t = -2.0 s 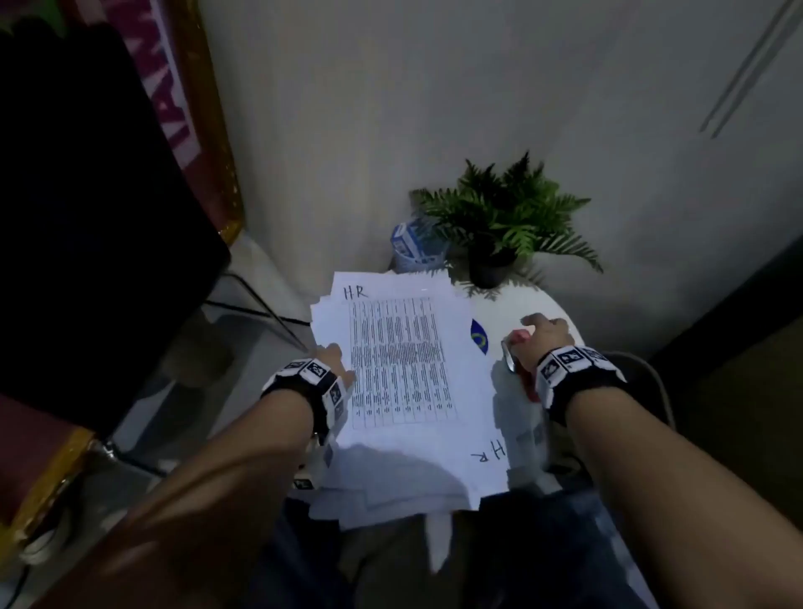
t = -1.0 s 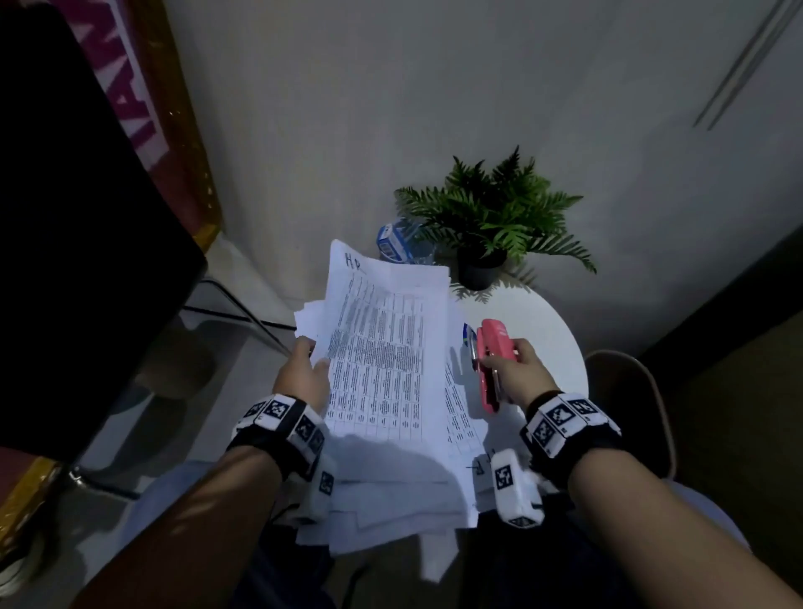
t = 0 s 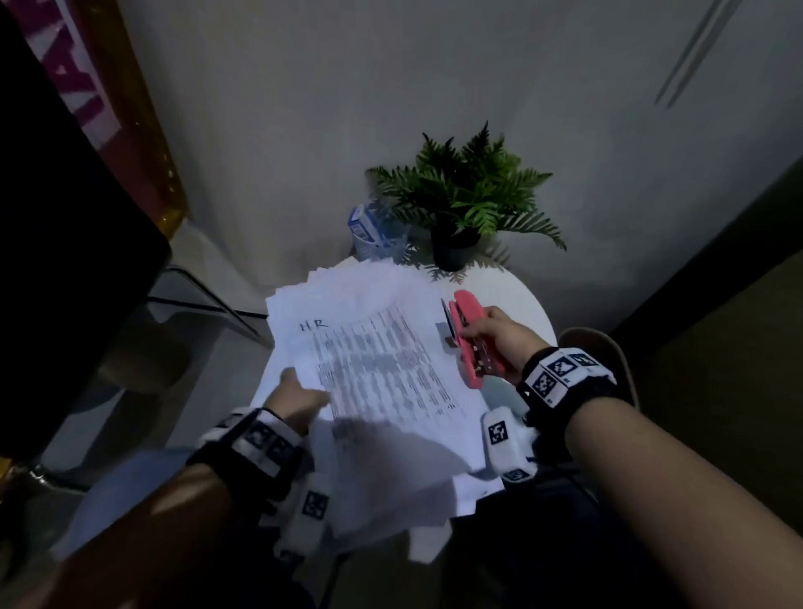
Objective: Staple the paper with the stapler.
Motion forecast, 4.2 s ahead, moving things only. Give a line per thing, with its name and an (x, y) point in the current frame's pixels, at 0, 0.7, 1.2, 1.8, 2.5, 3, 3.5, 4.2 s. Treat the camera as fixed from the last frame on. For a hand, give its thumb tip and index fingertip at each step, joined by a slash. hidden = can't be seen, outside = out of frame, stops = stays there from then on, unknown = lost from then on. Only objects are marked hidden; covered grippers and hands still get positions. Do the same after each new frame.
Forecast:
pink stapler: (469, 337) (455, 342) (450, 334) (449, 337) (451, 332) (452, 332) (447, 341) (416, 335)
set of printed sheets marked HR: (383, 389) (408, 424) (413, 417) (417, 422) (414, 422) (415, 421) (416, 427) (403, 423)
left hand: (334, 396)/(295, 377) (352, 374)/(320, 294) (407, 297)/(416, 294) (404, 355)/(434, 326) (397, 360)/(432, 327) (396, 359)/(433, 327) (384, 356)/(401, 330) (385, 355)/(399, 334)
right hand: (461, 334)/(464, 322) (441, 343)/(465, 337) (451, 346)/(459, 332) (447, 338)/(459, 330) (446, 334)/(460, 329) (447, 331)/(462, 327) (444, 342)/(460, 338) (410, 335)/(425, 331)

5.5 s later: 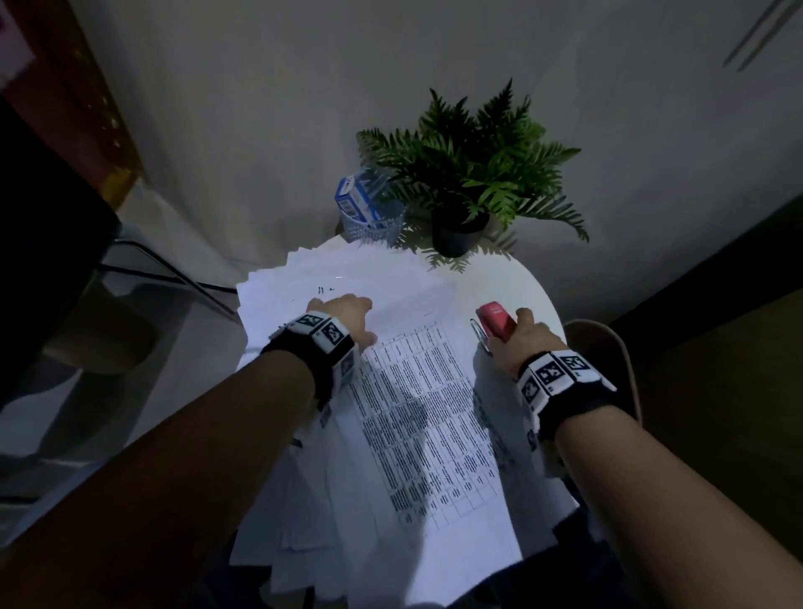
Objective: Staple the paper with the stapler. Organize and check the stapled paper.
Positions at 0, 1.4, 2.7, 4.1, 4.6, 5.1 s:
pink stapler: (497, 324) (617, 447) stops
set of printed sheets marked HR: (420, 421) (432, 454) (439, 438) (450, 453) (465, 441) (474, 390)
left hand: (377, 333)/(364, 309) (411, 340)/(401, 352) (403, 339)/(429, 337) (456, 297)/(453, 298) (448, 307)/(439, 309) (440, 233)/(432, 238)
right hand: (492, 335)/(518, 318) (484, 311)/(475, 317) (470, 318)/(468, 331) (476, 332)/(480, 339) (543, 289)/(549, 305) (695, 317)/(670, 300)

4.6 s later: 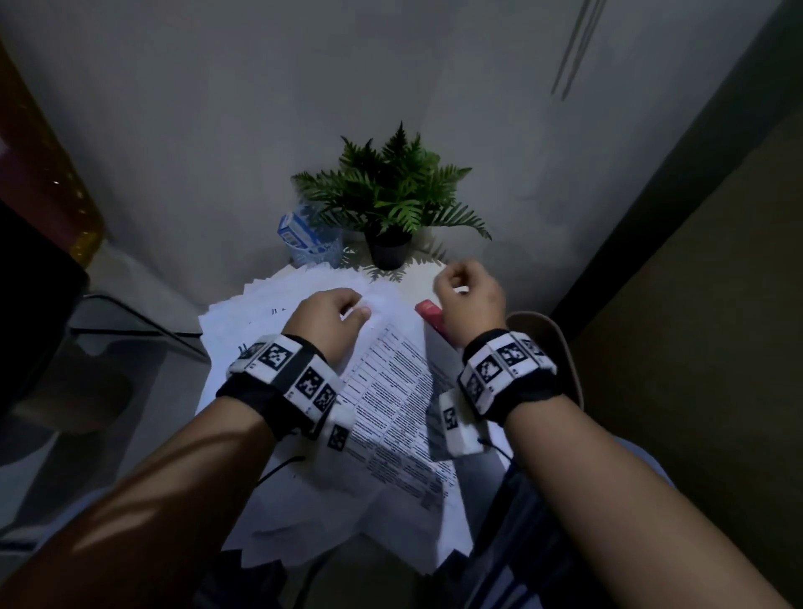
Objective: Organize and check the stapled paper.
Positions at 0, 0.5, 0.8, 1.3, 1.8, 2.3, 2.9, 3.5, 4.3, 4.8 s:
set of printed sheets marked HR: (395, 408) (390, 363) (370, 298) (339, 240) (341, 251) (343, 278) (330, 327) (329, 332) (304, 376) (311, 378)
left hand: (365, 300)/(361, 305) (343, 240)/(341, 247) (352, 199)/(353, 207) (250, 212)/(218, 193) (245, 249)/(231, 242) (252, 272)/(237, 249) (198, 289)/(132, 232) (200, 326)/(179, 302) (336, 295)/(348, 275) (341, 306)/(345, 288)
right hand: (439, 276)/(442, 286) (572, 284)/(555, 275) (409, 291)/(424, 234) (405, 222)/(419, 201) (410, 252)/(417, 222) (394, 259)/(442, 218) (416, 254)/(417, 246) (422, 313)/(420, 306) (406, 321)/(402, 298) (440, 316)/(463, 313)

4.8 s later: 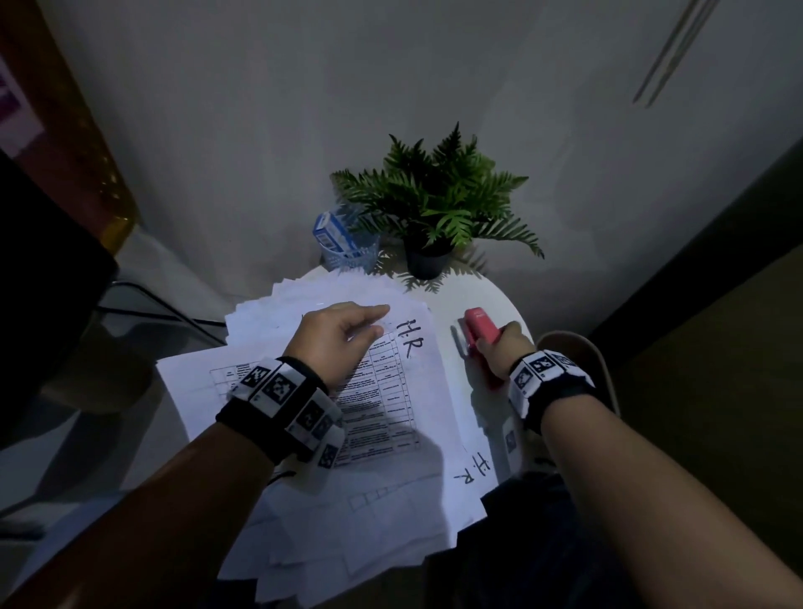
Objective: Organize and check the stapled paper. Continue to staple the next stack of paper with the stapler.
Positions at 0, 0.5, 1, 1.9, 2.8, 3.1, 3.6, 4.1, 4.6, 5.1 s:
pink stapler: (481, 334) (538, 349) (509, 459) (585, 342) (525, 376) (534, 362) (512, 363) (396, 461) (448, 417) (385, 346)
set of printed sheets marked HR: (339, 396) (309, 427) (282, 458) (319, 401) (463, 376) stops
set of printed sheets marked HR: (376, 479) (376, 479) (376, 479) (376, 479) (376, 479) (358, 405) (308, 391) (186, 481) (371, 479) (378, 450)
left hand: (379, 325)/(385, 305) (385, 335)/(393, 311) (383, 339)/(395, 317) (304, 311)/(292, 311) (322, 369)/(265, 362) (310, 371)/(263, 370) (240, 327)/(236, 324) (174, 283)/(173, 248) (313, 406)/(300, 373) (370, 370)/(371, 340)
right hand: (481, 338)/(505, 336) (496, 267)/(501, 273) (486, 277)/(474, 284) (578, 244)/(532, 255) (516, 347)/(523, 369) (519, 340)/(526, 368) (498, 333)/(517, 364) (408, 337)/(395, 362) (424, 356)/(442, 392) (395, 363)/(414, 338)

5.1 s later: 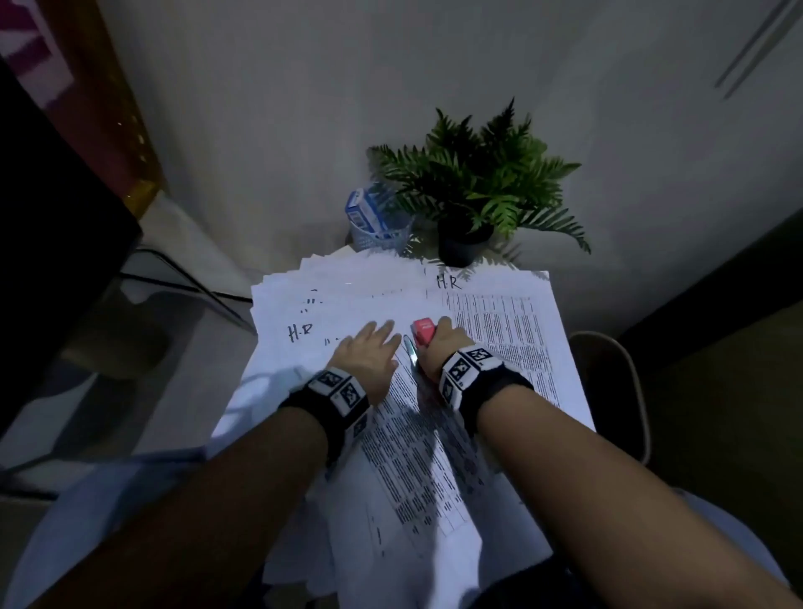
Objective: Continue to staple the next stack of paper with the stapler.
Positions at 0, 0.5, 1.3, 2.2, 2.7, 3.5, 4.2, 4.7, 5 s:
pink stapler: (424, 335) (422, 327) (428, 328) (381, 336) (383, 333) (480, 348) (536, 372) stops
set of printed sheets marked HR: (414, 446) (414, 450) (417, 446) (407, 456) (410, 448) (408, 441) (392, 444) (386, 485) (394, 493)
left hand: (396, 358)/(398, 327) (398, 361)/(405, 322) (398, 363)/(409, 324) (360, 380)/(366, 342) (363, 376)/(369, 335) (357, 360)/(340, 324) (353, 358)/(374, 338) (369, 382)/(385, 359) (390, 372)/(392, 379)
right hand: (423, 353)/(443, 328) (423, 347)/(438, 321) (423, 330)/(439, 317) (381, 351)/(396, 332) (379, 338)/(396, 325) (478, 367)/(499, 339) (408, 339)/(405, 341) (403, 361)/(403, 362) (408, 362)/(399, 376)

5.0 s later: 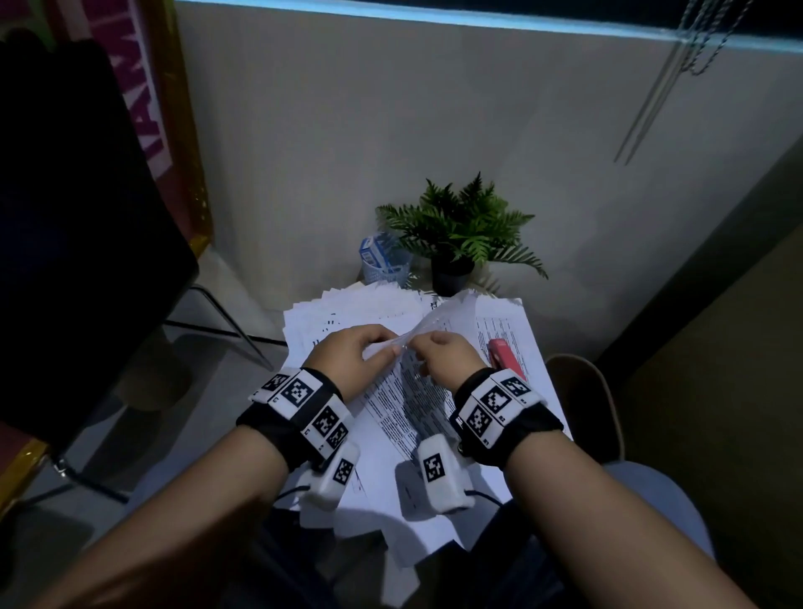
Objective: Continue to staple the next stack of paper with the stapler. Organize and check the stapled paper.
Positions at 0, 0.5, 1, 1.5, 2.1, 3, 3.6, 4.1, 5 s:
set of printed sheets marked HR: (404, 414) (405, 422) (420, 396) (433, 381) (400, 391) (409, 400) (430, 403) (431, 392) (415, 301)
left hand: (399, 344)/(400, 350) (398, 337)/(398, 339) (375, 322)/(374, 325) (384, 306)/(382, 311) (371, 308)/(365, 311) (398, 312)/(398, 316) (401, 303)/(395, 305) (391, 296)/(389, 297) (350, 270)/(331, 249)
right hand: (411, 341)/(405, 354) (420, 328)/(419, 333) (592, 319)/(589, 324) (505, 319)/(515, 298) (424, 302)/(438, 284) (418, 319)/(417, 327) (514, 282)/(511, 291) (626, 309)/(621, 320) (496, 258)/(504, 262)

